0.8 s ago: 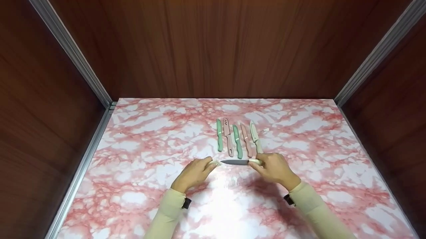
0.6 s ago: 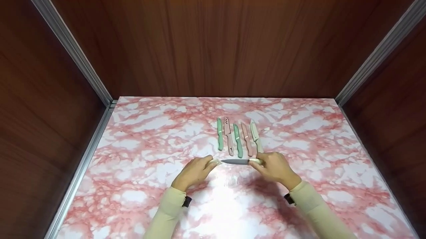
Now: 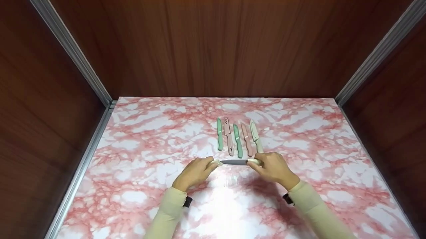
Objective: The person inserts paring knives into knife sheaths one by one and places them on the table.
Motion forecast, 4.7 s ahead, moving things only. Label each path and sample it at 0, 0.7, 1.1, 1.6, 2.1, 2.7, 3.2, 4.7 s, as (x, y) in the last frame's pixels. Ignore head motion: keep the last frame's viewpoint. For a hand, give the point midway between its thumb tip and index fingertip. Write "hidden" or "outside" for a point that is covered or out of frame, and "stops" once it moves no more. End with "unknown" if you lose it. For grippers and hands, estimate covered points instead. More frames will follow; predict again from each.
cream-handled paring knife: (246, 162) (246, 166) (245, 167) (243, 168) (242, 169) (241, 170) (239, 171) (237, 171)
cream knife sheath: (214, 163) (216, 166) (218, 168) (220, 169) (222, 170) (223, 172) stops
left hand: (217, 165) (218, 168) (219, 170) (222, 171) (224, 172) (226, 173) stops
right hand: (256, 162) (257, 165) (256, 166) (254, 167) (252, 168) (250, 169) (248, 169) (245, 169)

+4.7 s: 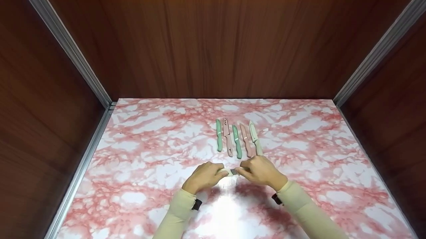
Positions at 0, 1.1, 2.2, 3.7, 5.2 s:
cream-handled paring knife: (236, 171) (234, 171) (234, 170) (256, 152) hidden
cream knife sheath: (226, 172) (227, 171) (227, 170) (244, 147) hidden
left hand: (227, 173) (228, 172) (228, 172) (197, 170) unknown
right hand: (244, 170) (243, 169) (242, 169) (263, 156) unknown

